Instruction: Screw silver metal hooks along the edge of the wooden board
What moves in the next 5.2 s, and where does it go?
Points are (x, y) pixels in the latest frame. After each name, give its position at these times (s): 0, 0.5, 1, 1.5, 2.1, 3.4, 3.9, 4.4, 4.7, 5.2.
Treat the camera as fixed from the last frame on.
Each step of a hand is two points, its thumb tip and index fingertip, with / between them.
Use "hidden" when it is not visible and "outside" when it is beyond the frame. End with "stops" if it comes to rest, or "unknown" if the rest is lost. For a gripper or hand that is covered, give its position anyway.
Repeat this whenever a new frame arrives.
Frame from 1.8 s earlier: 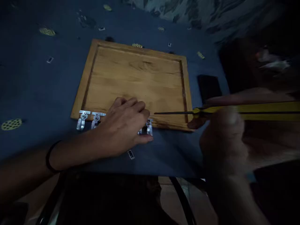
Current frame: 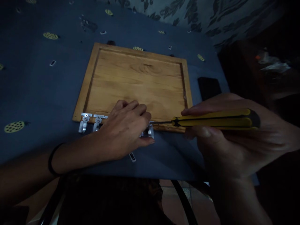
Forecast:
yellow and black screwdriver: (209, 121) (206, 121) (208, 119) (210, 117) (217, 115) hidden hidden (163, 90) stops
small metal screw: hidden hidden hidden hidden hidden hidden hidden hidden (170, 118) (153, 124)
left hand: (151, 138)/(144, 125) (151, 137)/(143, 125) (151, 137)/(142, 125) (150, 137)/(143, 125) (150, 138)/(142, 126) (159, 139)/(147, 124) (156, 123)/(151, 121) (151, 138)/(145, 122) (149, 137)/(143, 124) (151, 139)/(144, 125)
right hand: (185, 119)/(193, 108) (172, 121)/(190, 118) unknown

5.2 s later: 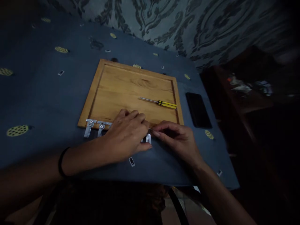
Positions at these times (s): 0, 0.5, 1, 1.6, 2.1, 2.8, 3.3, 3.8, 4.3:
right hand: (151, 132)/(152, 132) (153, 134)/(153, 135) (152, 132)/(150, 134) (150, 132)/(147, 134) (149, 131)/(150, 133) (155, 137)/(149, 130) (153, 137)/(147, 136) (152, 134)/(150, 138) (161, 130)/(162, 124)

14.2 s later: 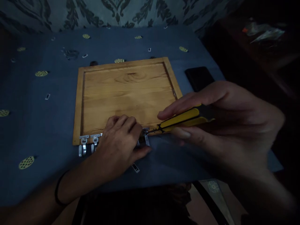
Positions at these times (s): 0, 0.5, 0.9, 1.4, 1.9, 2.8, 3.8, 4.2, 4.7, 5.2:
yellow and black screwdriver: (178, 121) (175, 126) (180, 122) (187, 117) (178, 120) hidden (190, 129) (187, 127) (215, 125) (195, 124)
right hand: (163, 127)/(175, 112) (156, 139)/(164, 128) unknown

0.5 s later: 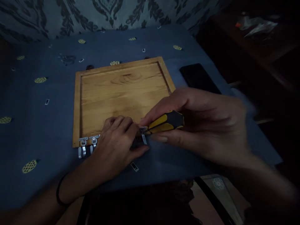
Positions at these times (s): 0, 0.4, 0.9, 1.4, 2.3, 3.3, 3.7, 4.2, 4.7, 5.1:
yellow and black screwdriver: (162, 123) (168, 119) (174, 114) (166, 118) (210, 108) (176, 126) (175, 124) (196, 120) (182, 121) (179, 128)

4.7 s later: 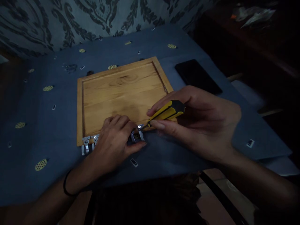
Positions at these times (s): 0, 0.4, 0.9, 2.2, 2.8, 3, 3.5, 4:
yellow and black screwdriver: (164, 112) (160, 119) (158, 120) (167, 113) (158, 120) (158, 118) (183, 106) (167, 113)
right hand: (145, 130)/(157, 116) (149, 134)/(149, 117) (148, 134)/(143, 120) (153, 117)/(160, 113) (147, 132)/(148, 123) (140, 130)/(153, 126) (157, 119)/(171, 118) (150, 127)/(163, 122)

